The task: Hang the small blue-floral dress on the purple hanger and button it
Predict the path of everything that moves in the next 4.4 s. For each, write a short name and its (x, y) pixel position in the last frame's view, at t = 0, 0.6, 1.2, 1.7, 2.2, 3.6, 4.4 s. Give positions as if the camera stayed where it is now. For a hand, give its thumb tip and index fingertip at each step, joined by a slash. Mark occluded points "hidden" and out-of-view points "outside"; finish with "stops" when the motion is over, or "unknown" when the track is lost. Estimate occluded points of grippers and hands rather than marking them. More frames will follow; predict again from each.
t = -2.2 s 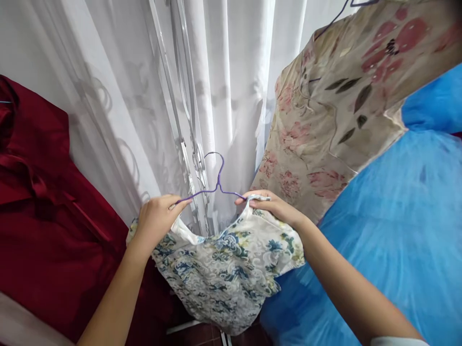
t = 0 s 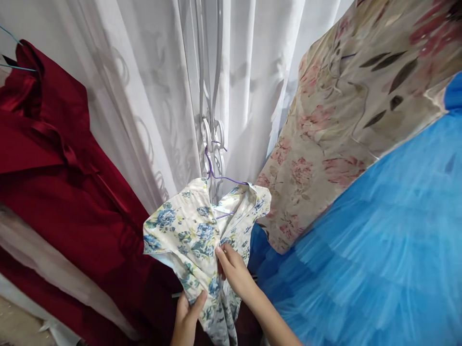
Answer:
small blue-floral dress: (204, 248) (200, 240) (206, 235) (217, 222) (219, 233) (275, 290) (217, 229)
left hand: (201, 290)/(199, 279) (191, 275)/(188, 271) (187, 260)/(180, 256) (227, 252)/(228, 259) (211, 206)/(211, 193) (249, 288)/(248, 270) (144, 226)/(152, 222)
right hand: (217, 249)/(219, 263) (212, 239)/(214, 251) (218, 245)/(223, 256) (220, 201)/(223, 208) (224, 199)/(228, 207) unknown

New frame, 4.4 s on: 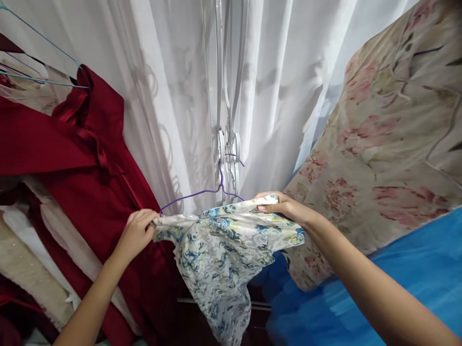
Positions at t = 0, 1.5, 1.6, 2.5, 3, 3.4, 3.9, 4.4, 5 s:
small blue-floral dress: (222, 252) (168, 304) (179, 301) (225, 271) (214, 264) (209, 263) (222, 249) (230, 250) (221, 251)
purple wire hanger: (217, 199) (207, 248) (211, 241) (225, 218) (231, 208) stops
left hand: (151, 232)/(159, 229) (254, 213)/(263, 232) (261, 206)/(271, 225) unknown
right hand: (259, 211)/(253, 209) (270, 273)/(275, 271) (284, 274)/(290, 267) (336, 264)/(326, 256) (216, 268)/(217, 281) (217, 272)/(220, 275) (223, 278)/(228, 290) (237, 206)/(236, 217) (228, 230)/(232, 241)

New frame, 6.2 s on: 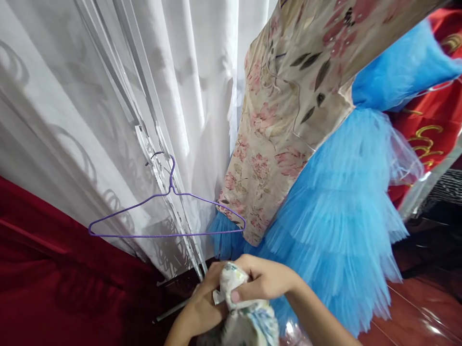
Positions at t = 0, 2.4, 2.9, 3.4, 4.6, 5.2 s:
small blue-floral dress: (242, 308) hidden hidden (181, 280) (194, 254) (181, 270)
right hand: (239, 305)/(237, 304) outside/(193, 333) outside (197, 281)/(200, 279) (205, 269)/(206, 274) (178, 226)/(179, 232)

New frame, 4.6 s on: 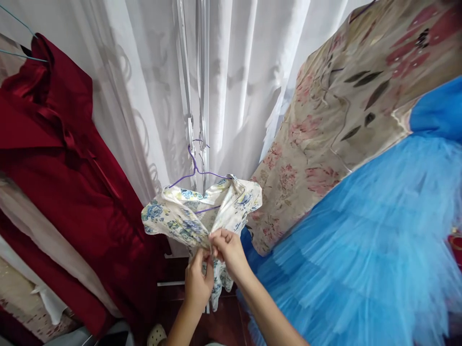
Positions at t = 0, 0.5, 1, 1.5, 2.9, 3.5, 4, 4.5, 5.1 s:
small blue-floral dress: (204, 226) (194, 225) (190, 211) (210, 242) (254, 264) (232, 240) (183, 246) (173, 225) (184, 233)
purple wire hanger: (197, 187) (197, 187) (197, 187) (197, 187) (197, 187) (197, 187) (184, 183) (181, 181) (184, 184)
left hand: (210, 260)/(212, 258) (186, 232)/(188, 223) (154, 172)/(157, 173) (179, 236)/(184, 242) (250, 270)/(255, 246) (194, 239)/(189, 249) (148, 234)/(142, 244) (129, 221)/(136, 210) (150, 206)/(157, 192)
right hand: (210, 236)/(210, 241) (199, 195)/(199, 200) (198, 206)/(201, 210) (200, 257)/(199, 249) (266, 220)/(263, 224) (263, 178)/(263, 178) (220, 192)/(214, 192) (208, 173)/(209, 171) (202, 188)/(206, 176)

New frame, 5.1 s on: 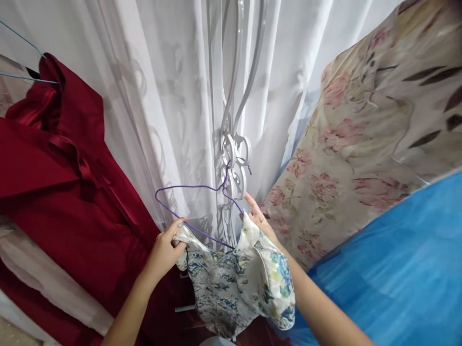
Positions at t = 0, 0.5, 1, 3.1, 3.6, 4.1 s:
small blue-floral dress: (235, 277) (271, 290) (260, 277) hidden hidden (231, 264)
purple wire hanger: (217, 209) (229, 219) (230, 214) hidden hidden (243, 208)
left hand: (182, 239)/(188, 221) (207, 253)/(211, 254) (184, 246)/(160, 214) unknown

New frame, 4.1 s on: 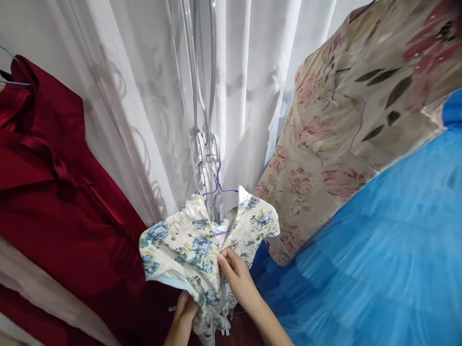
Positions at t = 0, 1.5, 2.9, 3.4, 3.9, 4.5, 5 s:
small blue-floral dress: (208, 255) (219, 254) (252, 248) (262, 276) (281, 305) (207, 254) (213, 241)
purple wire hanger: (219, 204) (219, 204) (219, 204) (219, 204) (219, 204) (207, 205) (215, 201)
left hand: (200, 289)/(200, 278) (225, 289)/(231, 296) (189, 257)/(188, 252) (254, 264)/(258, 271) (236, 321)/(238, 302) (143, 249)/(145, 235) (160, 190)/(164, 178)
right hand: (218, 257)/(221, 267) (226, 207)/(236, 226) (256, 265)/(264, 273) (256, 305)/(252, 290) unknown

